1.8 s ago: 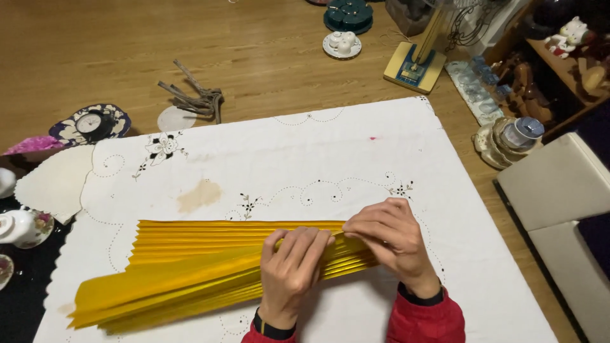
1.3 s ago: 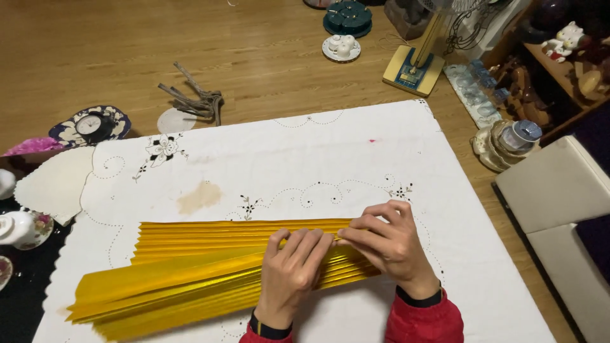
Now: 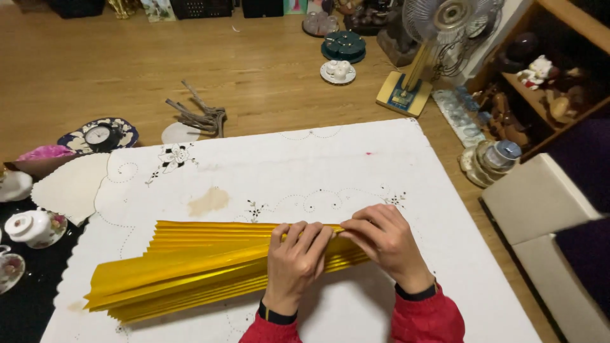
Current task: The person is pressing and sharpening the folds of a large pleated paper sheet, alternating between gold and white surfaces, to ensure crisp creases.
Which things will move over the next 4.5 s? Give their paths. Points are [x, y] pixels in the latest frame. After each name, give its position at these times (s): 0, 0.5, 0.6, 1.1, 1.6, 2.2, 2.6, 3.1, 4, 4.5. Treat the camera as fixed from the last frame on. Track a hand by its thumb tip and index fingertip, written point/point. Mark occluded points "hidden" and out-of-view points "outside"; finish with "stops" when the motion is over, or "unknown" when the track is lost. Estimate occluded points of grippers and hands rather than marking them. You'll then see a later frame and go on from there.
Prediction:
pleated gold and white paper sheet: [243, 263] [261, 295] [269, 301] outside outside outside outside outside outside outside
left hand: [331, 231]/[327, 232] [359, 262]/[352, 263] [364, 266]/[356, 268] [381, 302]/[382, 301] [377, 312]/[372, 316] [351, 293]/[346, 294] [336, 305]/[332, 311] [351, 318]/[345, 317] [325, 292]/[329, 289] [315, 313]/[321, 311]
right hand: [343, 233]/[345, 224] [373, 260]/[375, 260] [378, 263]/[381, 263] [418, 302]/[417, 297] [441, 321]/[442, 320] [401, 308]/[399, 308] [380, 320]/[383, 320] [403, 338]/[397, 335] [377, 327]/[368, 320] [386, 325]/[383, 323]

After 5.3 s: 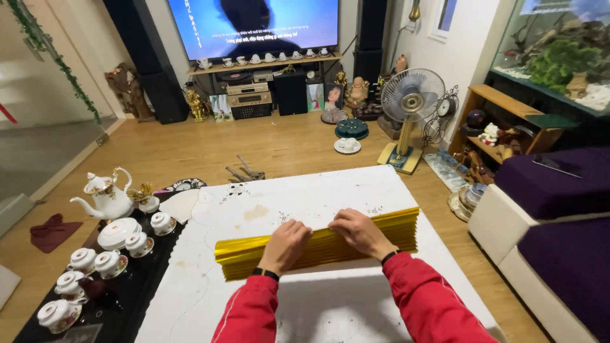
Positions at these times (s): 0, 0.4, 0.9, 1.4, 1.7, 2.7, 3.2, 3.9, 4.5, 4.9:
pleated gold and white paper sheet: [320, 244] [321, 232] [326, 231] [332, 232] [347, 234] [361, 234] [364, 236] [334, 221] [331, 231] [327, 254]
left hand: [309, 231]/[310, 232] [303, 224]/[306, 223] [300, 224]/[306, 222] [298, 228]/[303, 226] [292, 236]/[295, 235] [270, 242]/[278, 239] [263, 244]/[275, 239] [273, 268]/[285, 261] [294, 249]/[290, 249] [302, 246]/[301, 259]
right hand: [332, 227]/[332, 228] [331, 217]/[328, 220] [326, 216]/[323, 218] [322, 220]/[318, 222] [324, 225]/[321, 227] [326, 226]/[324, 229] [326, 228]/[325, 231] [308, 205]/[308, 204] [304, 210]/[302, 210] [314, 237]/[309, 219]

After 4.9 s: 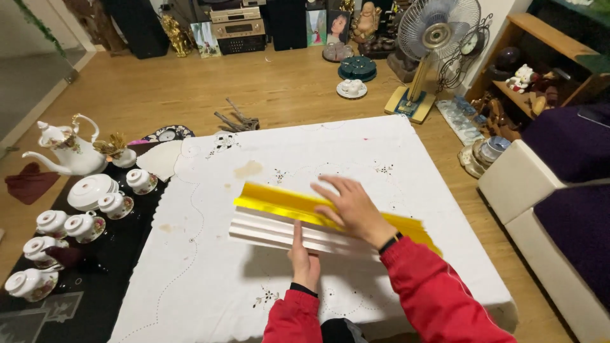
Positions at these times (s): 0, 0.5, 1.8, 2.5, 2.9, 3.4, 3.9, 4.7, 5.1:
pleated gold and white paper sheet: [332, 227] [329, 233] [324, 233] [327, 237] [326, 239] [324, 235] [323, 233] stops
left hand: [303, 218]/[301, 227] [297, 245]/[298, 238] [274, 269]/[269, 265] [307, 256]/[305, 243] [309, 257]/[306, 252] [308, 252]/[306, 256] [324, 246]/[314, 247] [357, 239]/[345, 240] [358, 237]/[344, 239]
right hand: [317, 209]/[312, 187] [344, 220]/[347, 183] [333, 277]/[321, 259] [353, 269]/[346, 263] [353, 248]/[348, 244] [350, 244]/[350, 245] [350, 239]/[352, 238] [382, 231]/[386, 232] [383, 232]/[383, 229]

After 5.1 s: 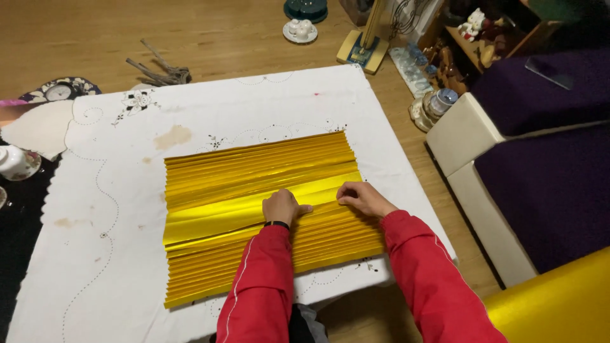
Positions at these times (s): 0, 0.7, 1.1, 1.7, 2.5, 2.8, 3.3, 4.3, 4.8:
pleated gold and white paper sheet: [267, 210] [269, 208] [268, 208] [269, 208] [269, 207] [268, 207] [270, 209] [271, 204] [275, 198]
left hand: [311, 209]/[296, 212] [312, 207]/[296, 208] [311, 207]/[296, 207] [310, 205]/[294, 206] [308, 206]/[294, 206] [312, 207]/[296, 207] [313, 208]/[295, 206] [266, 221]/[254, 224] [255, 219]/[240, 224]
right hand: [338, 202]/[337, 198] [356, 193]/[358, 195] [344, 202]/[347, 198] [325, 214]/[324, 207] [313, 214]/[315, 205] [360, 200]/[361, 191] [313, 212]/[315, 202] [282, 225]/[285, 210] [255, 232]/[259, 213]

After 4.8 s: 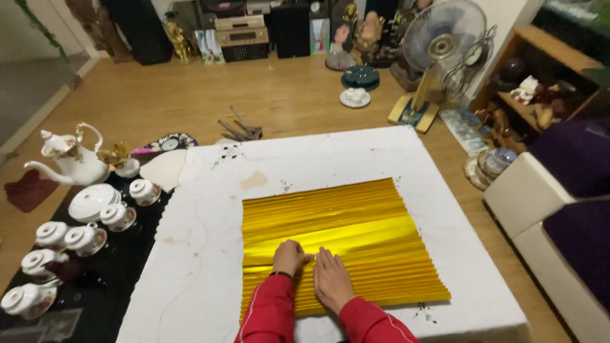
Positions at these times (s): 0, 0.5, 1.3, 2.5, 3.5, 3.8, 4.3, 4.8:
left hand: [313, 258]/[299, 261] [294, 259]/[279, 263] [260, 264]/[244, 267] [272, 275]/[269, 263] [314, 261]/[296, 251] [317, 265]/[309, 250] [257, 274]/[248, 260] [325, 262]/[308, 251]
right hand: [313, 270]/[317, 253] [293, 274]/[296, 256] [271, 277]/[278, 258] [323, 267]/[319, 250] [355, 255]/[355, 254] [333, 259]/[332, 245] [393, 245]/[394, 231] [349, 259]/[347, 245]

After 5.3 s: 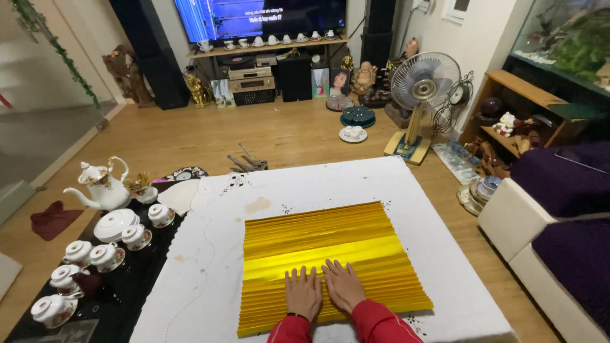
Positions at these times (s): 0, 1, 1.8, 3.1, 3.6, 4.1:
pleated gold and white paper sheet: [326, 261] [323, 262] [324, 261] [303, 255] [293, 255] [293, 256]
left hand: [319, 279]/[313, 266] [306, 290]/[297, 274] [305, 284]/[299, 281] [372, 299]/[369, 282] [361, 287]/[359, 281] [363, 287]/[362, 279]
right hand: [326, 276]/[323, 265] [359, 281]/[360, 270] [356, 271]/[360, 270] [385, 293]/[384, 290] [375, 287]/[376, 281] [371, 284]/[369, 272]

